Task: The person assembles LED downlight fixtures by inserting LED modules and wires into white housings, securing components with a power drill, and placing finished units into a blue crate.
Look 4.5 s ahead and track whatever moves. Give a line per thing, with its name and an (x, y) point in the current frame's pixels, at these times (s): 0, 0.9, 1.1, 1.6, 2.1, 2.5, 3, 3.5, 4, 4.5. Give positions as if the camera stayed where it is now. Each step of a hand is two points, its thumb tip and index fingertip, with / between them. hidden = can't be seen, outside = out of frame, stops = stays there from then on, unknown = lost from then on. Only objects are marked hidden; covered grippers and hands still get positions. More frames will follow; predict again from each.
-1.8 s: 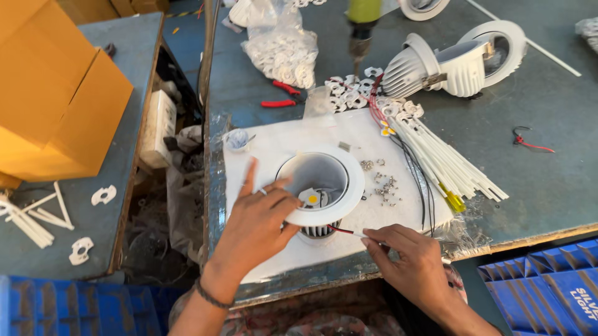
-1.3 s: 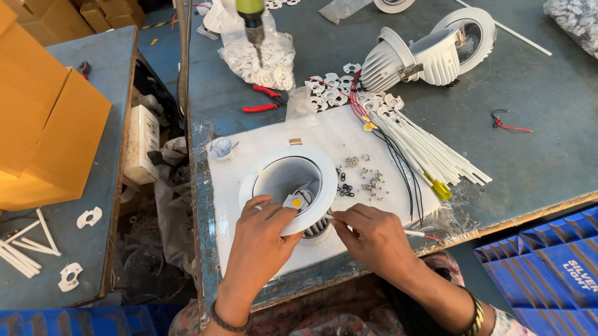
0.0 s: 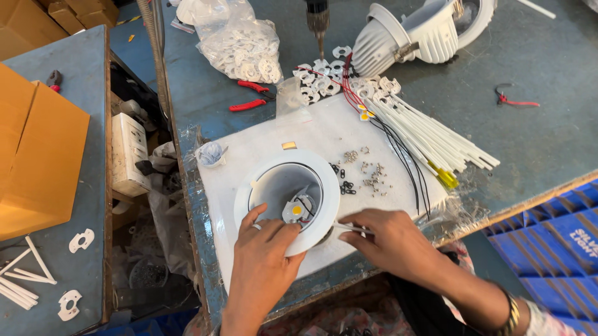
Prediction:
white downlight housing with LED: (288, 203) (284, 214) (284, 210) (286, 211) (279, 211) (283, 213) (284, 207) (282, 206) (282, 207) (273, 218)
white wire sleeve tube: (360, 230) hidden hidden hidden hidden (367, 241) (379, 236) (380, 233) (378, 239) (343, 276)
left hand: (305, 244)/(298, 230) (302, 242)/(294, 227) (285, 215)/(279, 222) (283, 217)/(291, 216) (282, 217)/(288, 214) (280, 209)/(279, 215) (286, 210)/(282, 217) (293, 208)/(285, 216) (288, 210)/(281, 217) (251, 207)/(249, 182)
right hand: (341, 233)/(342, 224) (349, 237)/(345, 233) (350, 233)/(351, 245) (346, 232)/(348, 226) (344, 231)/(342, 234) (386, 249)/(390, 255) (432, 257)/(432, 257) (419, 251)/(417, 248) (415, 250)/(422, 258) (429, 180)/(398, 166)

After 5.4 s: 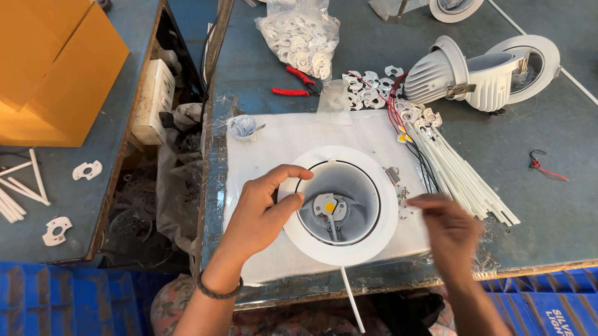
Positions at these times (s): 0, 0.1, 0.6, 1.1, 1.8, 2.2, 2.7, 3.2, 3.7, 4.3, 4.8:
white downlight housing with LED: (338, 205) (337, 204) (328, 205) (323, 203) (320, 200) (325, 199) (335, 198) (337, 204) (335, 210) (331, 215) (326, 219)
left hand: (297, 199)/(306, 182) (308, 206)/(312, 183) (315, 273)/(307, 234) (309, 256)/(311, 220) (290, 253)/(296, 235) (317, 259)/(301, 230) (317, 250)/(313, 232) (327, 258)/(316, 230) (315, 260)/(310, 244) (320, 256)/(315, 244) (327, 249)/(316, 236)
right hand: (407, 216)/(400, 202) (420, 218)/(405, 206) (344, 212)/(321, 203) (343, 209)/(321, 210) (345, 207)/(328, 210) (348, 207)/(326, 197) (353, 214)/(334, 191) (354, 221)/(340, 204) (351, 225)/(344, 196) (351, 236)/(344, 220) (367, 223)/(385, 164)

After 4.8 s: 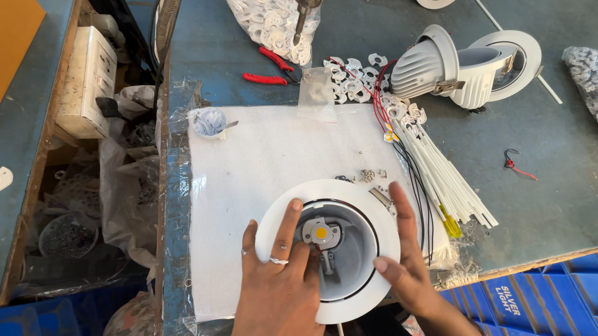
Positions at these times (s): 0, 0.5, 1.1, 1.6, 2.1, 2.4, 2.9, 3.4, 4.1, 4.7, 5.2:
white downlight housing with LED: (328, 250) (326, 254) (327, 254) (326, 255) (326, 255) (326, 256) (326, 255) (331, 247) (338, 246) (326, 238) (335, 240)
left hand: (327, 285)/(312, 266) (326, 286)/(310, 263) (327, 286)/(311, 266) (327, 288)/(312, 265) (329, 289)/(311, 271) (330, 286)/(311, 268) (324, 288)/(311, 267) (310, 292)/(308, 286) (313, 308)/(321, 294) (252, 167)/(258, 164) (349, 171)/(338, 180)
right hand: (380, 261)/(396, 186) (375, 267)/(386, 211) (375, 268)/(387, 213) (376, 267)/(386, 214) (375, 267)/(385, 215) (375, 268)/(386, 214) (374, 268)/(386, 215) (381, 255)/(383, 201) (387, 249)/(382, 198) (395, 233)/(376, 199) (414, 167)/(407, 161)

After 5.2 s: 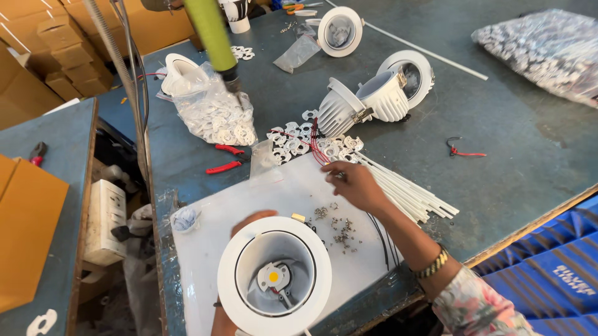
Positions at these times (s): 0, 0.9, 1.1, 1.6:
left hand: (270, 212)/(268, 223) (302, 229)/(302, 220) (295, 224)/(293, 222) (289, 215)/(290, 218)
right hand: (328, 180)/(323, 178) (323, 211)/(318, 207) (321, 209)/(317, 205) (326, 209)/(324, 206)

